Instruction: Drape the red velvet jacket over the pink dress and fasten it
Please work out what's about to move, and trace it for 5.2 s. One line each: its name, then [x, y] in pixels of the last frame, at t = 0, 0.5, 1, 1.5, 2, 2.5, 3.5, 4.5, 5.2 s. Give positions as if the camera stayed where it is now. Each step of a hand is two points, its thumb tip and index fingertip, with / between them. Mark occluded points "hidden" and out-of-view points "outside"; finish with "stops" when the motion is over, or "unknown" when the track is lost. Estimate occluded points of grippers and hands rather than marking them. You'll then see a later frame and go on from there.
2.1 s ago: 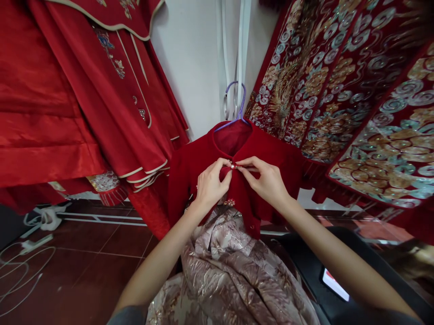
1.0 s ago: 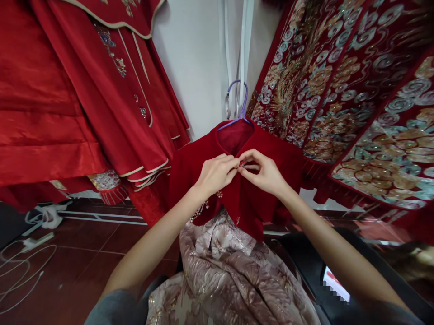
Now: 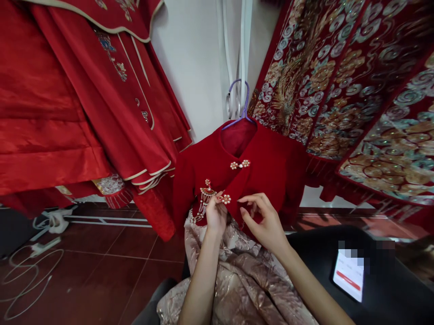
right hand: [242, 208]/[240, 201] [236, 204]/[238, 197] [233, 192]/[227, 187] [228, 193]/[225, 185] [218, 189]/[219, 183] [217, 187]/[216, 184] [231, 216]/[232, 212] [221, 207]/[217, 205] [233, 205]/[230, 204]

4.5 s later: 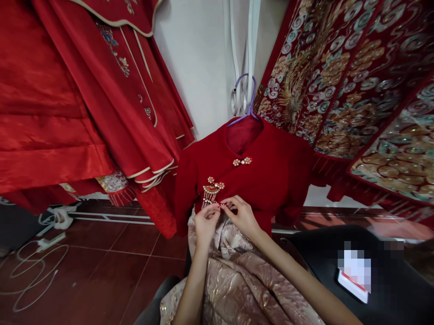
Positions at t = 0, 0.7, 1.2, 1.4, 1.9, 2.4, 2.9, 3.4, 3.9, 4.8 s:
left hand: [219, 210]/[218, 205] [210, 209]/[208, 206] [220, 211]/[221, 206] [221, 209]/[220, 209] [217, 199]/[218, 199] [216, 183]/[217, 182] [217, 182]/[216, 180] [215, 179]/[222, 186] [247, 164]/[246, 161] [213, 159]/[213, 144]
right hand: [225, 206]/[221, 203] [238, 204]/[234, 203] [230, 208]/[228, 206] [229, 209]/[228, 207] [229, 213]/[232, 211] [239, 222]/[241, 217] [237, 222]/[238, 218] [239, 225]/[241, 221] [251, 234]/[253, 227] [262, 162]/[277, 130]

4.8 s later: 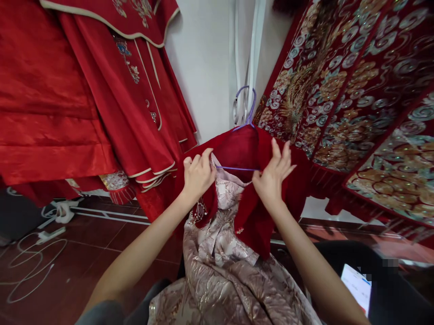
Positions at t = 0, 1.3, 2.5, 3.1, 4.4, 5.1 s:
red velvet jacket: [244, 181] [198, 215] [194, 217] stops
pink brocade dress: [229, 264] [229, 264] [235, 257] [235, 259] [237, 258] [238, 256]
left hand: [212, 164]/[213, 150] [199, 182]/[203, 184] [195, 179]/[195, 185] [223, 159]/[227, 162] [206, 167]/[209, 169] [183, 161]/[187, 164]

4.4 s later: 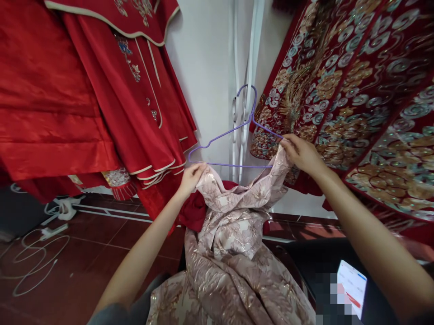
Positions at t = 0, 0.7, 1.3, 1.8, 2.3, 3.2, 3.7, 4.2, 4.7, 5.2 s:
red velvet jacket: [193, 213] [193, 213] [193, 213] [193, 210] [193, 204] [249, 158] [247, 159] [247, 175] [245, 176] [245, 178]
pink brocade dress: [234, 248] [234, 247] [233, 243] [229, 269] stops
left hand: [205, 164]/[208, 166] [183, 158]/[187, 161] [205, 157]/[201, 149] [202, 194]/[200, 193] [200, 180]/[198, 179] [181, 126]/[180, 128] [199, 162]/[198, 157] [240, 177]/[238, 173] [234, 174]/[237, 167] [239, 168]/[239, 165]
right hand: [282, 143]/[278, 140] [283, 143]/[279, 138] [298, 150]/[298, 137] unknown

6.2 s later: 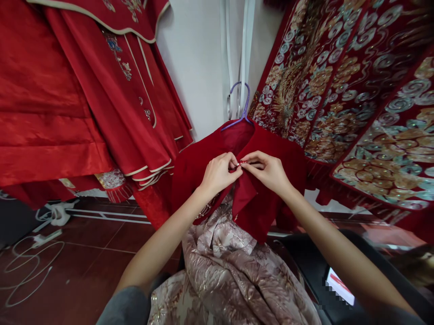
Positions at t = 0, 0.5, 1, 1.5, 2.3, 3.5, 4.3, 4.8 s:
left hand: [240, 169]/[238, 168] [239, 169]/[238, 168] [238, 169]/[241, 173] [231, 177]/[242, 181] [214, 192]/[208, 188] [214, 194]/[213, 191] [217, 221]/[219, 206] [207, 217]/[187, 204]
right hand: [244, 165]/[243, 162] [244, 167]/[246, 163] [242, 168]/[242, 160] [262, 193]/[271, 187] [220, 190]/[221, 186] [219, 190]/[217, 187] [230, 215]/[231, 212] [230, 215]/[230, 213]

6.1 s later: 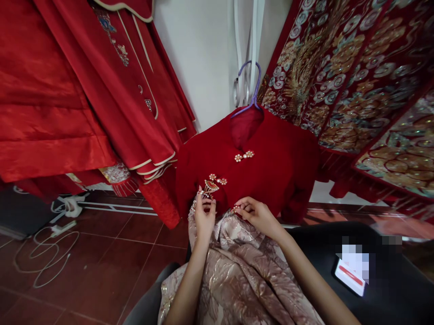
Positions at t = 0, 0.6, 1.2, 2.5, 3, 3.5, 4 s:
left hand: [214, 201]/[200, 188] [219, 206]/[220, 203] [220, 207]/[221, 201] [221, 204]/[222, 199] [221, 206]/[221, 199] [223, 204]/[223, 202] [221, 202]/[220, 202]
right hand: [236, 209]/[236, 207] [229, 209]/[226, 206] [230, 205]/[228, 202] [227, 199]/[224, 197] [240, 203]/[237, 198] [231, 208]/[231, 197] [229, 210]/[228, 200]

